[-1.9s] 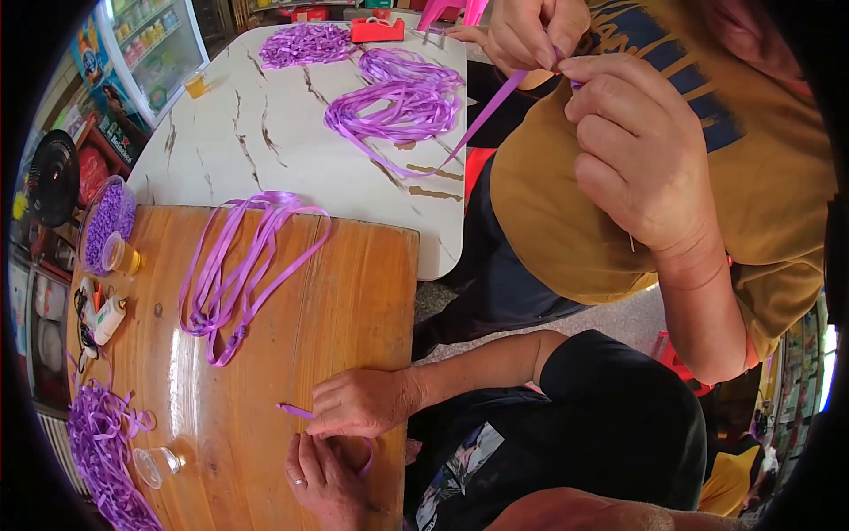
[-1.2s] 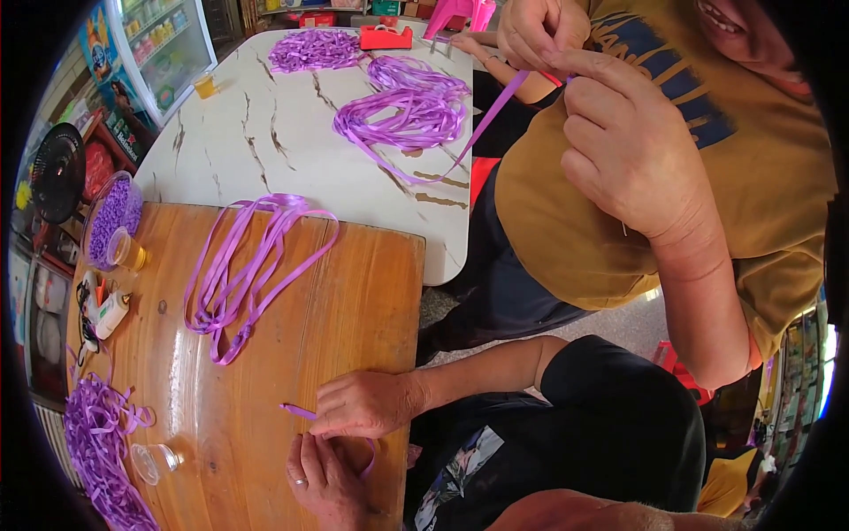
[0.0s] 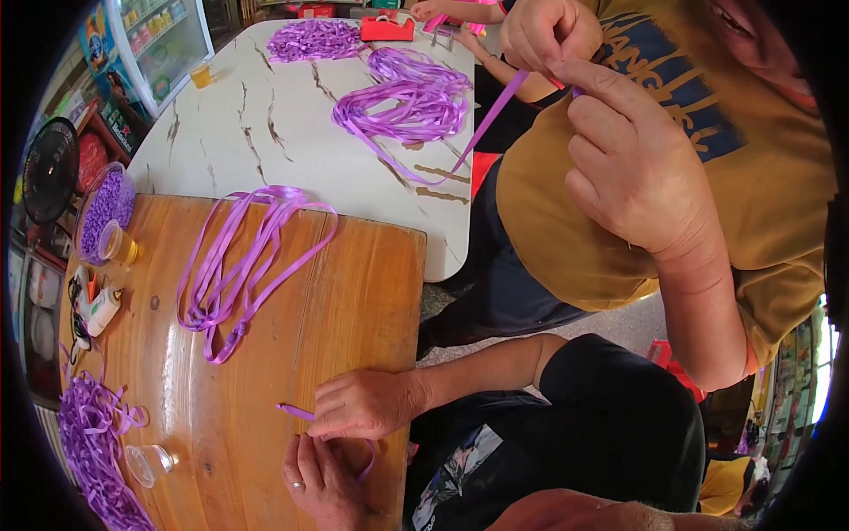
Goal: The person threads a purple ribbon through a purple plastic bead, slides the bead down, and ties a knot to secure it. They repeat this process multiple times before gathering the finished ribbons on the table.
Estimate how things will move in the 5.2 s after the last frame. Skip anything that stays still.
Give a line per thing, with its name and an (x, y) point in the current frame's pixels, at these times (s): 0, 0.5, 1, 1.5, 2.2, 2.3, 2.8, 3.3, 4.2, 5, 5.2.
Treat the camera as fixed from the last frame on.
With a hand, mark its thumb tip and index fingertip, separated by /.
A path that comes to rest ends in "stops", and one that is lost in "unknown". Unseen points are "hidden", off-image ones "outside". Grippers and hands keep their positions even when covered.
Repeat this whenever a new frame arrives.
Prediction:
purple ribbon with beads: (309, 417) (308, 412) (306, 416) (308, 412) (305, 408) (306, 409) (363, 441) (362, 466) (434, 529) hidden hidden
left hand: (337, 452)/(321, 436) (337, 449)/(321, 434) (339, 451)/(319, 434) (352, 447)/(319, 429) (336, 441)/(317, 425) (337, 440)/(318, 425) (327, 437)/(314, 421) (306, 481)/(301, 471) outside outside outside
right hand: (337, 440)/(318, 434) (336, 437)/(318, 430) (330, 435)/(317, 429) (330, 432)/(318, 425) (331, 424)/(316, 420) (332, 426)/(320, 419) (327, 420)/(314, 416) (325, 422)/(313, 420) outside (387, 496)/(365, 494) (393, 486)/(380, 483)

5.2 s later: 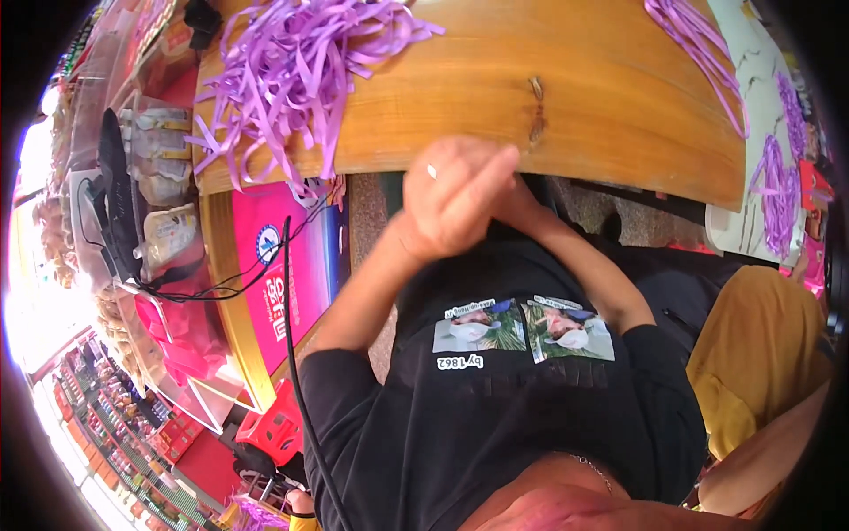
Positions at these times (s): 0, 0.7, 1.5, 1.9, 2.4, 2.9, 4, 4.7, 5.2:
purple ribbon with beads: hidden (554, 211) (567, 27) (560, 42) (554, 56) (606, 31) (661, 83) (645, 72) (569, 50)
left hand: (496, 170)/(515, 148) (538, 215)/(542, 218) outside outside (473, 50)/outside (555, 10)/(558, 4) (646, 65)/(646, 64) (658, 81)/(658, 79) (553, 48)/(558, 38)
right hand: (465, 180)/(462, 166) (581, 212)/(551, 202) (660, 96)/(626, 102) (641, 86)/(612, 66) (637, 81)/(622, 58) (646, 60)/(635, 42) (666, 98)/(677, 64) (687, 98)/(691, 74) (767, 123)/(771, 113)

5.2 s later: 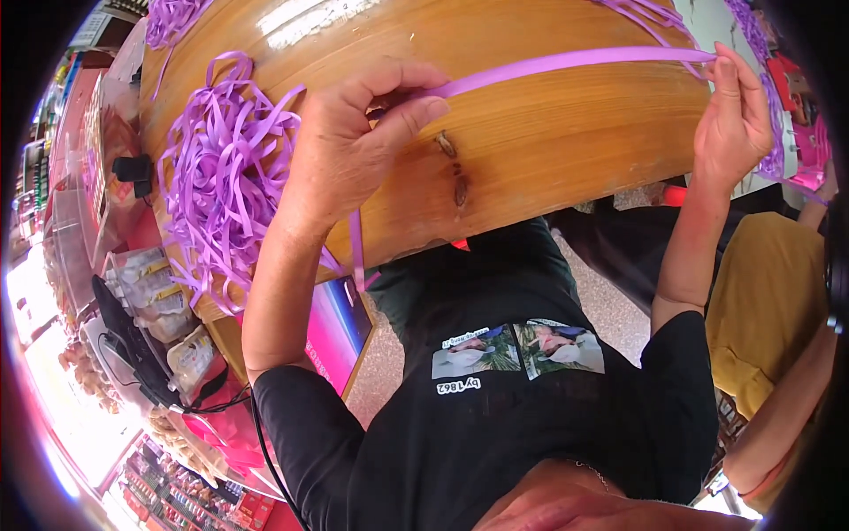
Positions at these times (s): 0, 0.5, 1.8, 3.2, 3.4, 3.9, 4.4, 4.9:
purple ribbon with beads: (458, 86) (419, 151) (387, 69) (355, 105) (357, 111) (354, 110) (351, 117) (341, 113)
left hand: (434, 101)/(438, 80) outside (507, 85)/(508, 78) (496, 81)/(495, 63) (508, 85)/(509, 68) (495, 79)/(499, 71) (508, 97)/(505, 97) (490, 73)/(481, 70)
right hand: (726, 62)/(727, 46) (475, 66)/(456, 37) (585, 91)/(583, 49) (523, 87)/(506, 52) (526, 81)/(516, 56) (521, 96)/(504, 62) (552, 107)/(515, 68) (523, 71)/(524, 46)

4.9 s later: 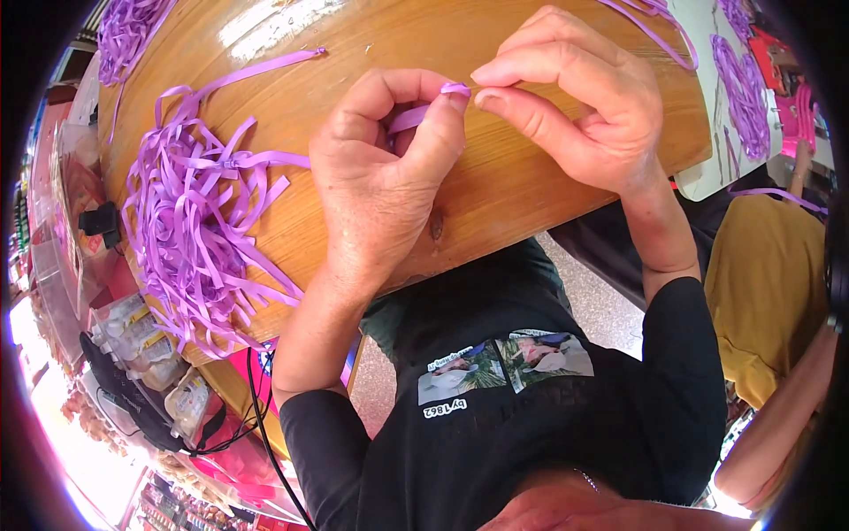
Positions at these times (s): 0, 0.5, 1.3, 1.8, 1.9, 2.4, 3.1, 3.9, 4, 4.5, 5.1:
purple ribbon with beads: (295, 159) (295, 155) (294, 148) (300, 140) (302, 143) (319, 136) (313, 138) (307, 140) (307, 141) (315, 137) (314, 137)
left hand: (462, 94)/(452, 89) (462, 99)/(447, 90) (434, 88)/(442, 68) (459, 107)/(452, 81) (461, 109)/(456, 86) (482, 113)/(478, 86) (468, 109)/(463, 85) (463, 104)/(460, 84) (462, 105)/(459, 85) (467, 109)/(466, 87) (462, 108)/(463, 92)
right hand: (503, 94)/(504, 65) (503, 82)/(509, 63) (511, 68)/(506, 42) (525, 85)/(518, 68) (530, 90)/(531, 73) (528, 81)/(543, 65) (530, 74)/(533, 63) (519, 80)/(509, 47) (517, 77)/(509, 49) (524, 74)/(519, 54) (525, 75)/(527, 60)

